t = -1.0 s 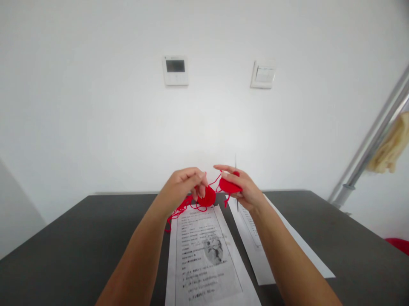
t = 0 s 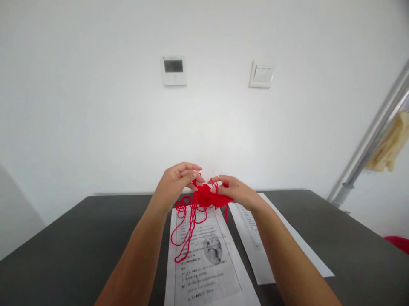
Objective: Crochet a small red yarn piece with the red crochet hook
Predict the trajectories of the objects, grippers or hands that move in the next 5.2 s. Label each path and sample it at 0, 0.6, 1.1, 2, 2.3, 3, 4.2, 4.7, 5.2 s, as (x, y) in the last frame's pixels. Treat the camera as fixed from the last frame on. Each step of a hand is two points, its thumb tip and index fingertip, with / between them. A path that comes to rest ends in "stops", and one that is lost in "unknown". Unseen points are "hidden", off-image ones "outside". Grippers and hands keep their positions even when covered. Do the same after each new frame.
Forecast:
small red crocheted piece: (220, 199) (218, 194) (288, 167) (234, 192) (229, 198) (219, 183) (216, 189) (216, 186) (220, 191)
red-handled crochet hook: (226, 186) (225, 180) (271, 175) (238, 180) (233, 184) (235, 186) (233, 182) stops
loose red yarn strand: (185, 223) (193, 228) (183, 212) (184, 214) (187, 222) (189, 225) (186, 217) (184, 217) (188, 226)
left hand: (200, 174)/(200, 171) (208, 188)/(210, 179) (192, 190)/(189, 185) (180, 169)/(182, 166) (204, 170)/(206, 176) (224, 194)/(222, 194) (197, 168)/(199, 174) (194, 165)/(195, 173) (198, 162)/(202, 168)
right hand: (211, 188)/(213, 184) (209, 183)/(217, 186) (272, 150)/(278, 165) (221, 184)/(211, 173) (216, 188)/(207, 178) (219, 176)/(209, 165) (216, 180)/(209, 169) (214, 177)/(213, 172) (216, 179)/(214, 178)

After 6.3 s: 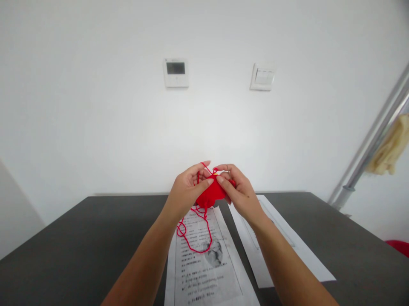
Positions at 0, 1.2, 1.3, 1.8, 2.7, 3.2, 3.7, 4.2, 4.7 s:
small red crocheted piece: (213, 190) (201, 179) (201, 180) (205, 184) (206, 203) (212, 204) (212, 199) (205, 202) (218, 210)
red-handled crochet hook: (233, 183) (234, 175) (241, 173) (258, 190) (243, 200) (247, 191) (240, 190) (234, 185) (246, 181)
loose red yarn strand: (190, 227) (184, 221) (184, 221) (186, 223) (184, 225) (187, 225) (190, 224) (181, 225) (183, 219)
left hand: (217, 179)/(213, 163) (202, 170)/(199, 158) (203, 171)/(200, 158) (208, 175)/(204, 160) (211, 189)/(197, 146) (220, 195)/(203, 150) (217, 190)/(199, 149) (201, 169)/(203, 158) (191, 162)/(190, 179)
right hand: (214, 176)/(213, 173) (232, 172)/(230, 162) (234, 169)/(232, 159) (236, 169)/(231, 190) (215, 192)/(212, 192) (218, 188)/(218, 192) (214, 187)/(212, 188) (210, 187)/(211, 187) (225, 187)/(225, 189)

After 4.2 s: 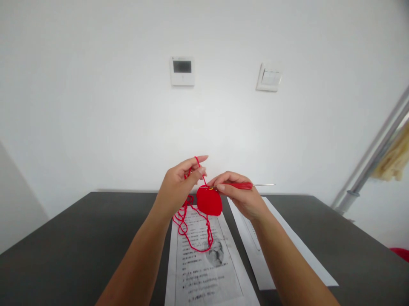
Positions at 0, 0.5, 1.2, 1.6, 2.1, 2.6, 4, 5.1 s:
small red crocheted piece: (210, 201) (223, 210) (234, 213) (232, 206) (222, 209) (216, 193) (213, 197) (213, 197)
red-handled crochet hook: (239, 185) (251, 181) (252, 180) (256, 179) (253, 182) (260, 187) (260, 197) (259, 198)
loose red yarn strand: (185, 223) (186, 217) (197, 231) (195, 230) (193, 230) (191, 235) (189, 233) (189, 232)
left hand: (206, 168)/(208, 157) (195, 161)/(194, 178) (203, 159)/(216, 166) (217, 162)/(217, 174) (208, 172)/(208, 164) (223, 175)/(225, 175) (221, 186)/(222, 168) (222, 186)/(222, 167)
right hand: (215, 187)/(216, 187) (231, 187)/(229, 189) (235, 187)/(234, 190) (237, 182)/(237, 185) (229, 185)/(228, 188) (229, 179)/(230, 178) (225, 188)/(226, 187) (225, 187)/(226, 186)

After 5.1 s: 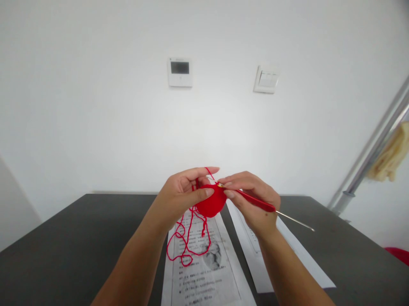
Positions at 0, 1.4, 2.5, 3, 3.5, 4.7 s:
small red crocheted piece: (210, 201) (211, 202) (203, 194) (199, 186) (200, 187) (207, 203)
red-handled crochet hook: (257, 202) (256, 202) (231, 185) (229, 175) (231, 176) (250, 203)
loose red yarn strand: (185, 238) (189, 236) (193, 234) (195, 233) (195, 233) (189, 237)
left hand: (219, 190)/(219, 171) (221, 189)/(220, 171) (209, 176)/(204, 173) (202, 171)/(197, 168) (202, 171)/(198, 167) (218, 179)/(215, 175)
right hand: (223, 191)/(223, 190) (222, 191)/(223, 192) (213, 207)/(210, 177) (202, 227)/(201, 220) (201, 207)/(193, 204) (222, 193)/(218, 190)

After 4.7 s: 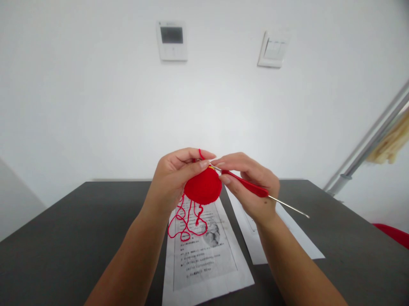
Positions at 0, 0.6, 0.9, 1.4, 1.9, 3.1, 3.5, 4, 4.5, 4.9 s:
red-handled crochet hook: (248, 185) (247, 184) (252, 185) (251, 184) (249, 185) (255, 176) (257, 171) (253, 178) (259, 173) (266, 178)
left hand: (215, 161)/(211, 158) (213, 160)/(212, 154) (215, 169)/(214, 152) (211, 171)/(212, 153) (216, 175)/(214, 154) (210, 177)/(212, 160) (213, 176)/(215, 160) (215, 181)/(215, 163) (210, 177)/(216, 165) (210, 175)/(215, 164)
right hand: (218, 176)/(214, 172) (216, 177)/(212, 169) (221, 176)/(218, 168) (222, 176)/(220, 171) (220, 177)/(218, 172) (233, 169)/(227, 171) (240, 166)/(231, 172) (230, 178)/(227, 174) (239, 173)/(233, 175) (237, 176)/(229, 181)

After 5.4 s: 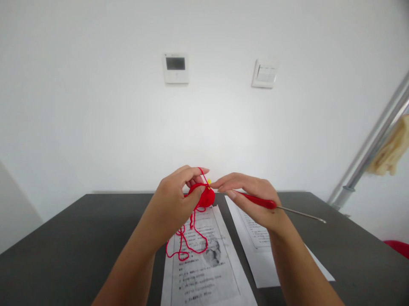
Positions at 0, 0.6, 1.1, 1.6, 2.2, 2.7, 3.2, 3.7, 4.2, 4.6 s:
small red crocheted piece: (202, 196) (203, 192) (205, 189) (198, 181) (201, 200) (199, 197) (200, 190) (197, 198) (175, 201) (179, 202)
red-handled crochet hook: (258, 201) (242, 202) (232, 202) (239, 193) (250, 192) (246, 203) (224, 208) (239, 197) (248, 197) (250, 193)
loose red yarn strand: (183, 241) (183, 241) (189, 242) (181, 233) (180, 232) (180, 231) (180, 233) (182, 238) stops
left hand: (203, 183)/(211, 178) (207, 179)/(206, 164) (215, 173)/(209, 161) (198, 172)/(202, 169) (209, 188)/(211, 175) (211, 191)/(213, 167) (212, 180)/(211, 160) (210, 186)/(215, 167) (190, 185)/(205, 169) (194, 195)/(204, 179)
right hand: (224, 192)/(213, 196) (216, 192)/(210, 188) (214, 186)/(210, 182) (216, 183)/(209, 183) (218, 187)/(215, 189) (215, 191)/(208, 193) (206, 191)/(203, 188) (211, 188)/(210, 190) (224, 192)/(220, 191) (230, 191)/(226, 190)

